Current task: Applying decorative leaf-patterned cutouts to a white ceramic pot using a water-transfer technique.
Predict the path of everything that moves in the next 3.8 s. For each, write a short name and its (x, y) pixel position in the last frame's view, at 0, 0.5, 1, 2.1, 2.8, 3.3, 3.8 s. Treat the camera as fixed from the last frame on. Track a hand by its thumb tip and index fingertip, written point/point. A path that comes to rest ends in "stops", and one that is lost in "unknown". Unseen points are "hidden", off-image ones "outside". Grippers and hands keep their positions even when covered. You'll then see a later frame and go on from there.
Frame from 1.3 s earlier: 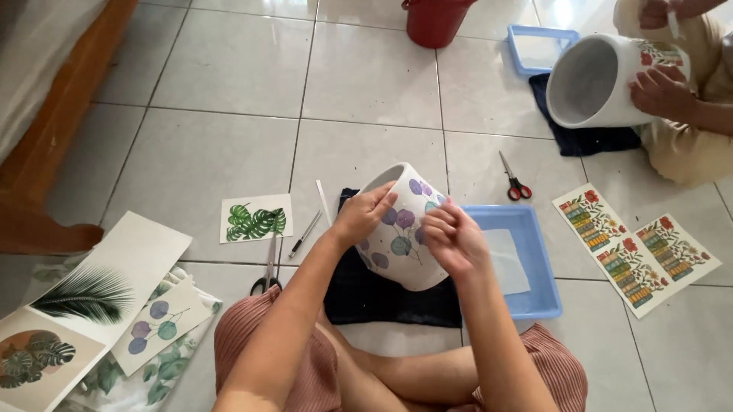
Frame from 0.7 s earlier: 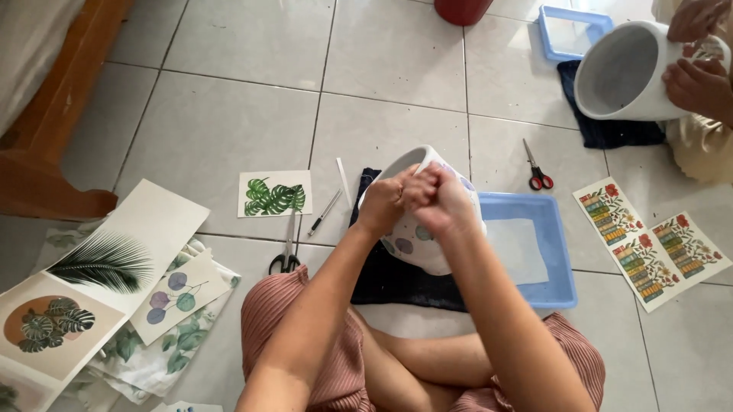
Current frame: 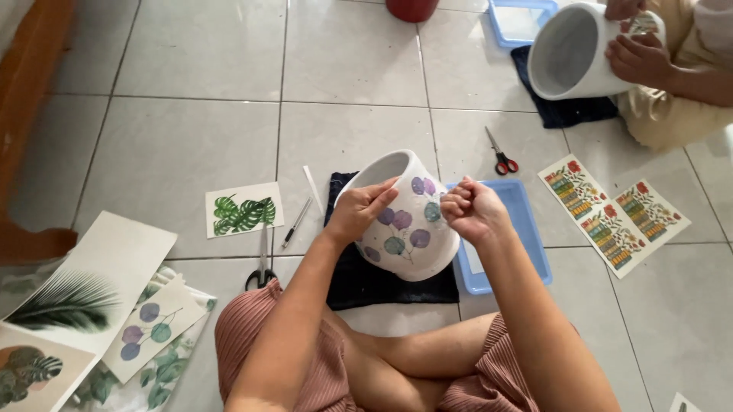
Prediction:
white ceramic pot with leaf decals: (401, 216) (404, 228) (407, 231) (402, 253) (399, 250) (405, 251) (408, 252)
left hand: (395, 194)/(400, 181) (381, 205)/(389, 198) (391, 184)/(398, 184) (411, 241)/(416, 206) (407, 283)/(410, 221) (402, 271)/(397, 219) (381, 207)/(379, 185)
right hand: (466, 177)/(473, 186) (485, 237)/(480, 245) (440, 284)/(425, 286) (436, 243)/(440, 209) (422, 259)/(432, 222) (400, 258)/(409, 222) (471, 251)/(492, 226)

